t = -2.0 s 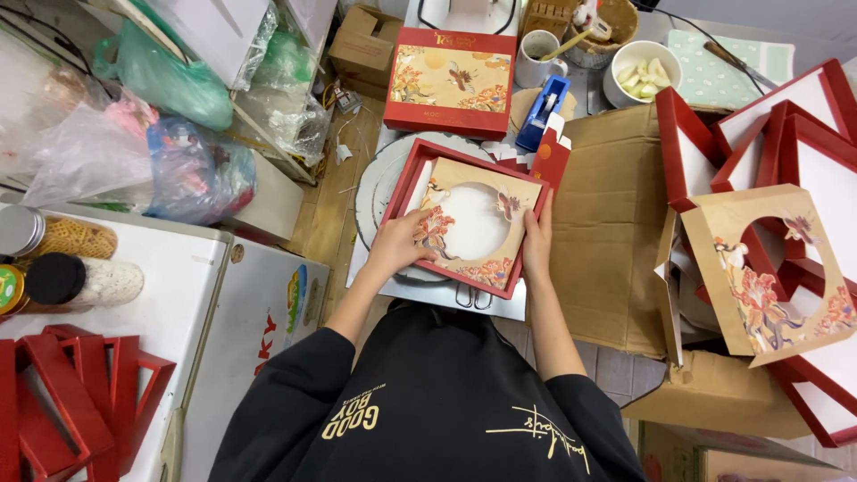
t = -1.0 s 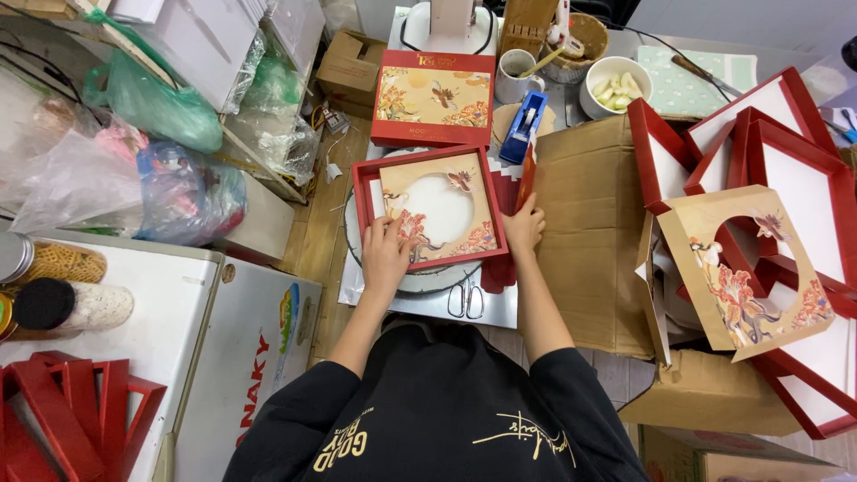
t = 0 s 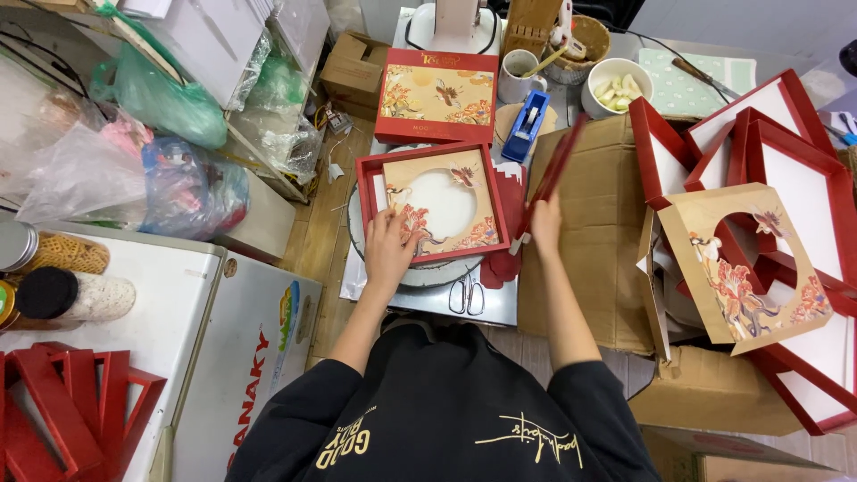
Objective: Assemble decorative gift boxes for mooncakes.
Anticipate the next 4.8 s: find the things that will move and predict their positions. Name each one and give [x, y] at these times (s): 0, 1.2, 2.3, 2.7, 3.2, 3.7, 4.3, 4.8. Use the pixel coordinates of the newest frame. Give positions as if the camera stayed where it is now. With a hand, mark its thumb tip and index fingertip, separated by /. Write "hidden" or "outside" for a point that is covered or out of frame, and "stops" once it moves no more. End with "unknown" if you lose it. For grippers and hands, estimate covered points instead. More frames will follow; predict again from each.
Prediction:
narrow red paper carton: [552, 171] [487, 238] [455, 314] [439, 299] [438, 300] [436, 309] [408, 237] [368, 294]
left hand: [421, 235]/[404, 216] [491, 253]/[487, 236] [456, 273]/[452, 250] [432, 250]/[429, 219] [422, 231]/[427, 222] [427, 252]/[427, 229] [401, 317]/[356, 250] [399, 315]/[326, 258]
right hand: [539, 200]/[548, 179] [488, 271]/[495, 243] [459, 270]/[462, 250] [449, 317]/[415, 286] [450, 314]/[414, 287] [447, 315]/[406, 294] [437, 209]/[394, 223] [435, 351]/[413, 247]

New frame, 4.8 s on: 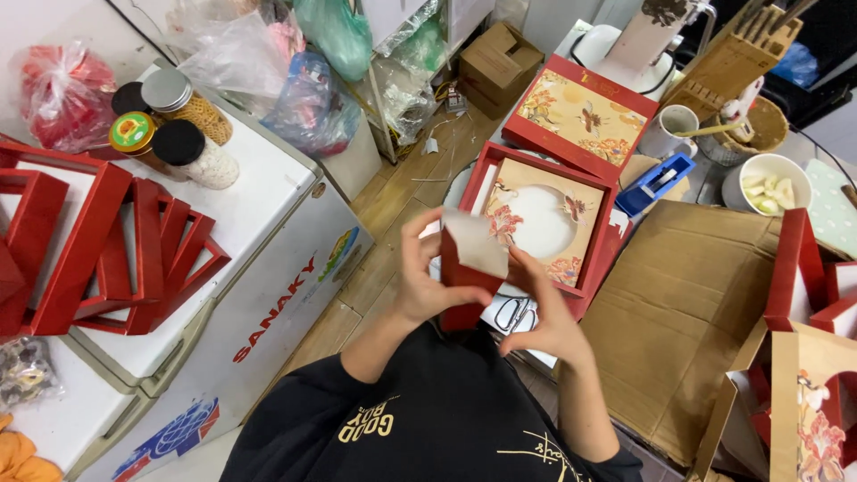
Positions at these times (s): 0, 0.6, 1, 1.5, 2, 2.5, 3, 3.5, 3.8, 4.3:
narrow red paper carton: [469, 272] [490, 284] [483, 279] [473, 292] [471, 293] [473, 287] [504, 225] [508, 192] [472, 198] [477, 199]
left hand: [486, 304]/[443, 221] [494, 284]/[480, 252] [493, 280]/[480, 241] [480, 258]/[460, 230] [460, 236]/[456, 233] [466, 242]/[451, 240] [468, 270]/[440, 245] [470, 252]/[469, 229] [442, 225]/[452, 205] [462, 231]/[457, 217]
right hand: [493, 352]/[516, 248] [483, 299]/[507, 252] [482, 322]/[509, 234] [478, 312]/[461, 268] [473, 313]/[466, 266] [472, 307]/[472, 261] [546, 249]/[604, 210] [498, 199]/[529, 166] [465, 199]/[498, 172] [466, 197]/[491, 169]

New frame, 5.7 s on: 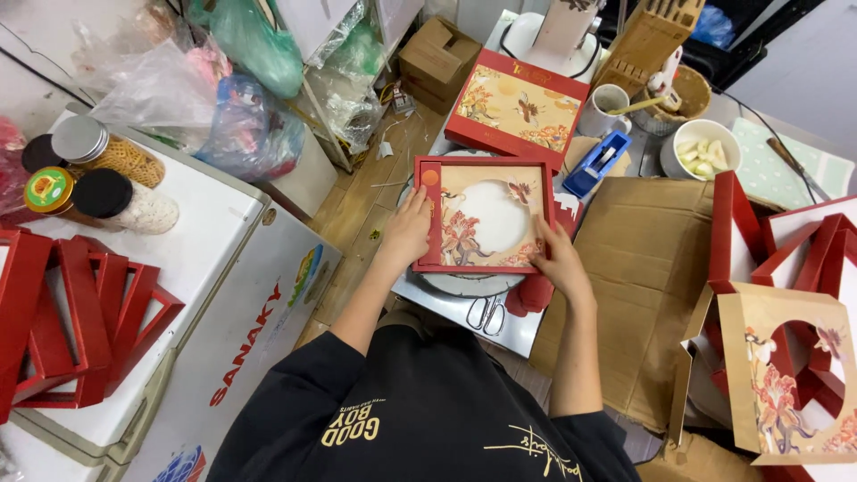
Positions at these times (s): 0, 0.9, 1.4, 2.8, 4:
red gift box base with white bottom: [482, 214] [505, 224] [504, 224] hidden hidden
beige floral insert with round cutout: [491, 216] [514, 227] [513, 227] hidden hidden
narrow red paper carton: [428, 213] [451, 194] [454, 194] hidden hidden
red and gold mooncake box lid: [737, 233] [763, 223] outside [491, 225] [484, 225]
left hand: [425, 241]/[427, 200] [450, 252]/[441, 222] [448, 250]/[440, 219] [465, 156]/[465, 151] [453, 168]/[466, 155]
right hand: [529, 257]/[540, 217] [731, 254]/[736, 236] [807, 276]/outside [568, 224]/[578, 218] [566, 246]/[574, 241]

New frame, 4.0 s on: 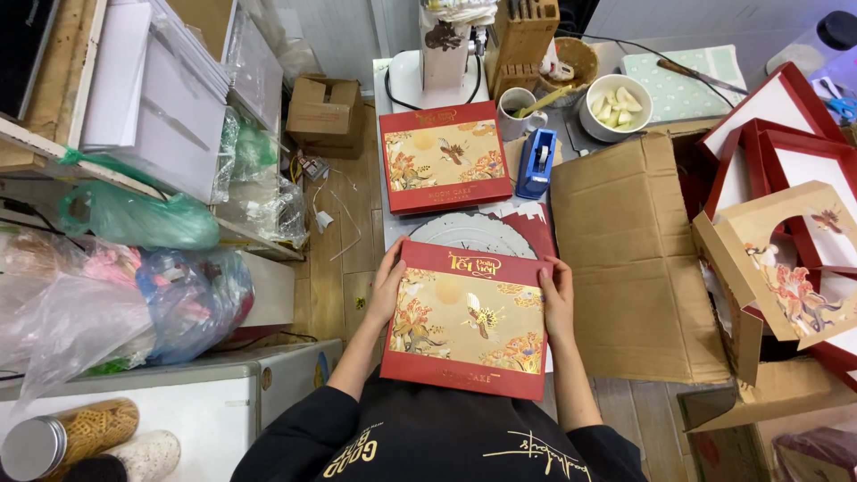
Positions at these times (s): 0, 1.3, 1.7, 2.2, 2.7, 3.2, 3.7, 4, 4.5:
red and gold mooncake box lid: [469, 319] [466, 317] [456, 286] [439, 141] [447, 134] [423, 132] stops
left hand: [401, 261]/[404, 238] [399, 284]/[386, 267] [366, 282]/[363, 262] [334, 306]/[342, 286] [378, 224]/[380, 213] [376, 195]/[381, 191] [394, 262]/[388, 245] [406, 276]/[384, 252] outside
right hand: [543, 271]/[545, 258] [543, 353]/[529, 364] [548, 304]/[526, 318] [507, 155]/[499, 165] [509, 164]/[500, 171] [539, 211]/[529, 205] [673, 273]/[673, 260] [598, 269]/[595, 261] [370, 387]/[361, 379]

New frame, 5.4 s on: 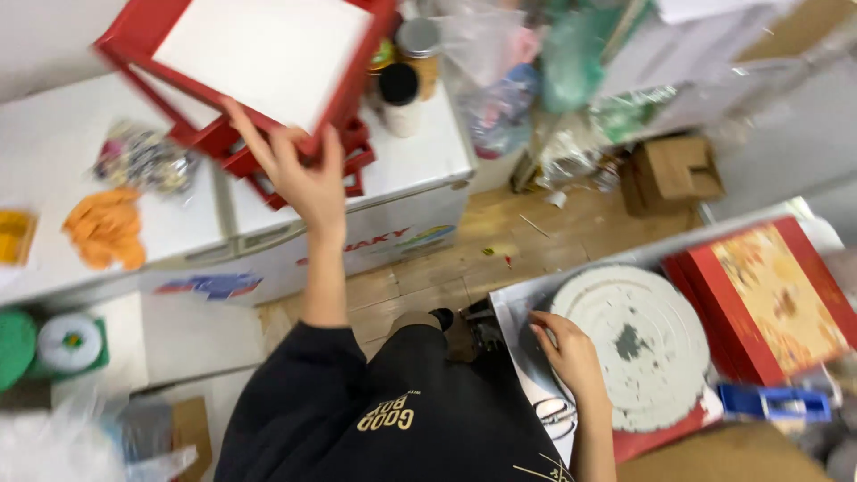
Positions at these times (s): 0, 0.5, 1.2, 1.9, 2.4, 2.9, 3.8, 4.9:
red gift box base with white bottom: [254, 54] [650, 293] [707, 363] [723, 364] [723, 364] [723, 364] [723, 364] [711, 360]
beige floral insert with round cutout: hidden hidden outside [748, 383] [718, 335] [677, 329] [682, 350] [693, 355]
left hand: [325, 127]/[311, 141] [633, 374]/[616, 364] [675, 459]/[673, 439] [641, 370]/[666, 312] [612, 331]/[628, 292] [630, 276]/[633, 227] [673, 291]/[696, 266] [613, 351]/[649, 310]
right hand: [537, 327]/[538, 313] [626, 423]/[643, 407] outside [780, 461]/[808, 449] [702, 399]/[741, 382] [611, 386]/[617, 372] [627, 411]/[705, 406] [656, 406]/[693, 403]

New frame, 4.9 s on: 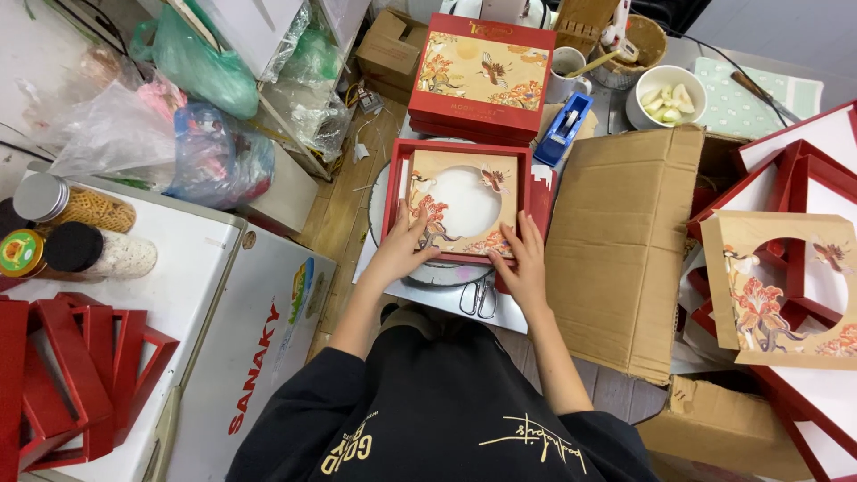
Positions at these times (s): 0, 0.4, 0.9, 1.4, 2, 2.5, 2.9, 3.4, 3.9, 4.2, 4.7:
narrow red paper carton: [540, 212] [540, 212] [541, 219] [550, 200] [470, 233] [463, 235] [490, 263] [476, 261] [485, 303] [485, 313] [505, 244]
left hand: [438, 250]/[422, 201] [427, 233]/[428, 202] [434, 232]/[435, 201] [443, 231]/[433, 198] [479, 276]/[491, 216] [468, 279]/[479, 242] [479, 246]/[482, 252] [465, 235]/[440, 209] [454, 247]/[449, 231] [468, 277]/[455, 246] [494, 313]/[473, 247]
right hand: [489, 253]/[501, 225] [512, 251]/[517, 225] [525, 246]/[539, 231] [557, 227]/[565, 224] [501, 287]/[510, 238] [477, 284]/[488, 233] [523, 229]/[505, 217] [496, 275]/[461, 263] [489, 294]/[456, 288] [490, 304]/[454, 287] [519, 260]/[494, 209]

